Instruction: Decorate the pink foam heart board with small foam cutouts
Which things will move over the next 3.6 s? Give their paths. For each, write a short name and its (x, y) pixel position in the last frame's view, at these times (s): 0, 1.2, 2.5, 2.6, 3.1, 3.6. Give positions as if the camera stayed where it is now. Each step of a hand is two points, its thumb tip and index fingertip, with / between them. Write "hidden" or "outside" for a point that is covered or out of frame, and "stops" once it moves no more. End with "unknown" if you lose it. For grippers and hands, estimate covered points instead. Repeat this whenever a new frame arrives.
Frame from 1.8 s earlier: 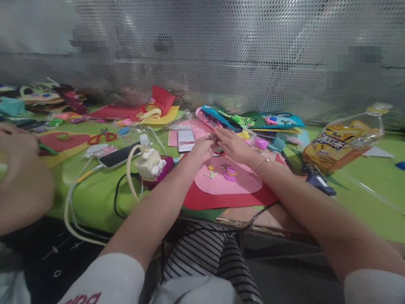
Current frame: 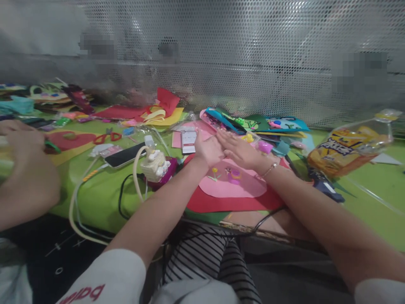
right hand: (222, 156)/(212, 136) (232, 138)/(219, 126) (220, 153)/(209, 135) (221, 150)/(213, 131) (227, 150)/(213, 132) (222, 144)/(216, 126)

